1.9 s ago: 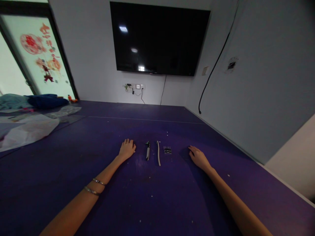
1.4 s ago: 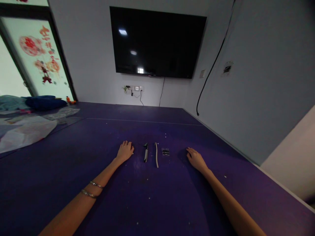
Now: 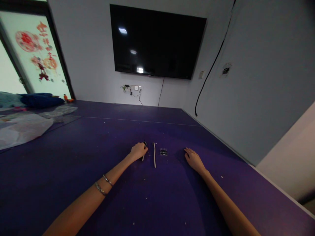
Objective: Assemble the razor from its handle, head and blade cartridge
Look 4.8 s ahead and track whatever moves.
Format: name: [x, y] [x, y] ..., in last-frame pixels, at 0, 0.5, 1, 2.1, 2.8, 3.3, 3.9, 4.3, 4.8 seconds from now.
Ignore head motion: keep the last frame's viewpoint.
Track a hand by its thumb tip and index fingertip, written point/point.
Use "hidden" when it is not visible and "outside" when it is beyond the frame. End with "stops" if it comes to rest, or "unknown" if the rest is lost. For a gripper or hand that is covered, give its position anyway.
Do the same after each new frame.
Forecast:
black and silver razor handle: [144, 153] [142, 144] [140, 142] [140, 146] [141, 140] [147, 143] [147, 140] [148, 140] [149, 141]
left hand: [147, 148]/[145, 151] [144, 138]/[144, 143] [142, 136]/[142, 140] [140, 141]/[140, 146] [141, 133]/[143, 139] [148, 140]/[152, 141] [150, 140]/[151, 138] [150, 140]/[148, 137] [152, 142]/[150, 138]
right hand: [186, 154]/[183, 150] [186, 154]/[184, 150] [186, 154]/[184, 150] [186, 154]/[184, 150] [186, 154]/[184, 150] [186, 154]/[184, 150] [175, 147]/[174, 148] [155, 154]/[158, 159] [155, 155]/[157, 158]

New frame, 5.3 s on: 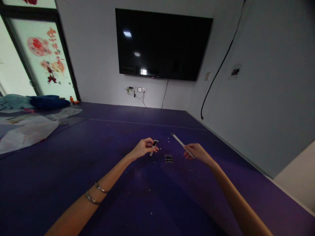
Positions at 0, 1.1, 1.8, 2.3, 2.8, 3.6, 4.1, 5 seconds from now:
black and silver razor handle: [153, 148] [156, 152] [157, 153] [157, 153] [155, 152] [156, 154] stops
long curved off-white plastic handle: [183, 146] [172, 147] [170, 149] [172, 148] [169, 151] [173, 149] [169, 151] [170, 151]
left hand: [156, 150]/[153, 146] [158, 158]/[154, 152] [159, 159]/[156, 154] [158, 159]/[155, 154] [158, 158]/[155, 153] [159, 159]/[155, 154] stops
right hand: [184, 146]/[184, 153] [177, 149]/[177, 151] [175, 150]/[176, 151] [176, 150]/[177, 151] [176, 151]/[176, 152] [177, 150]/[177, 152] [176, 151]/[176, 152] [175, 153]/[176, 153]

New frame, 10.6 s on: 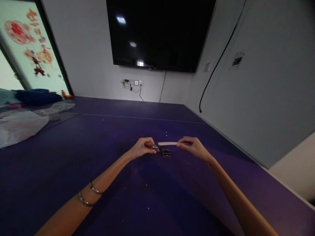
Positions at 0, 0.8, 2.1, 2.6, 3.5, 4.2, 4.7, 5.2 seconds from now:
black and silver razor handle: [155, 147] [154, 147] [153, 146] [148, 139] [151, 139] [151, 139] [151, 139] [153, 141]
long curved off-white plastic handle: [174, 144] [174, 144] [175, 140] [167, 139] [162, 148] [161, 150] [161, 155] [164, 149]
left hand: [157, 153]/[154, 148] [157, 153]/[154, 148] [157, 148]/[152, 144] [152, 140]/[149, 138] [152, 140]/[153, 140] [152, 140]/[153, 141] [153, 140]/[154, 141] [155, 142]/[155, 144]
right hand: [177, 145]/[177, 146] [177, 146]/[177, 146] [179, 142]/[179, 145] [167, 143]/[168, 145] [162, 154]/[158, 155] [161, 156]/[157, 157] [162, 158]/[158, 159] [163, 157]/[159, 158]

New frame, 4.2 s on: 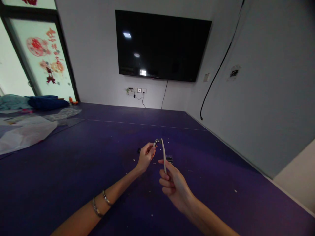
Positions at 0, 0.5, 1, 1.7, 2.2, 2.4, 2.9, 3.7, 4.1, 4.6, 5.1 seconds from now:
black and silver razor handle: [154, 146] [154, 145] [156, 147] [155, 148] [157, 150] [156, 148] [155, 147] [155, 148] [154, 146] [153, 148] [157, 152]
long curved off-white plastic handle: [164, 157] [164, 161] [167, 156] [166, 161] [168, 159] [166, 163] [166, 155] [163, 157] [173, 146] [179, 143] [170, 152]
left hand: [156, 146]/[156, 147] [156, 146]/[157, 148] [158, 148]/[158, 150] [158, 149]/[158, 152] [160, 151]/[160, 153] [160, 150]/[159, 152] [158, 148]/[157, 151] [159, 149]/[158, 151] [156, 147]/[158, 148] [158, 149]/[159, 148] [161, 153]/[164, 154]
right hand: [164, 162]/[160, 164] [166, 164]/[161, 165] [166, 163]/[162, 164] [166, 168]/[162, 169] [167, 168]/[163, 168] [167, 169]/[162, 169] [164, 165]/[159, 166] [163, 164]/[159, 166] [171, 154]/[169, 154] [180, 145]/[179, 153] [174, 151]/[181, 160]

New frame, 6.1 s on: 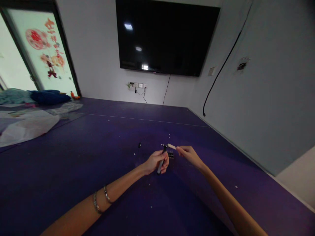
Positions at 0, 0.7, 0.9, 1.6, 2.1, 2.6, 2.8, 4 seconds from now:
black and silver razor handle: [162, 160] [162, 159] [162, 156] [160, 147] [159, 143] [158, 145] [158, 145] [154, 143]
long curved off-white plastic handle: [175, 147] [174, 147] [175, 147] [175, 146] [177, 142] [176, 144] [175, 147] [165, 145]
left hand: [168, 153]/[166, 159] [168, 151]/[166, 158] [168, 150]/[165, 156] [165, 148]/[166, 150] [163, 146]/[165, 148] [164, 147]/[165, 150] [164, 147]/[164, 150] [160, 141]/[158, 145]
right hand: [176, 147]/[181, 156] [176, 147]/[179, 156] [178, 146]/[181, 155] [180, 148]/[177, 149] [180, 147]/[178, 148] [179, 146]/[177, 149] [179, 146]/[178, 149] [166, 147]/[162, 148]

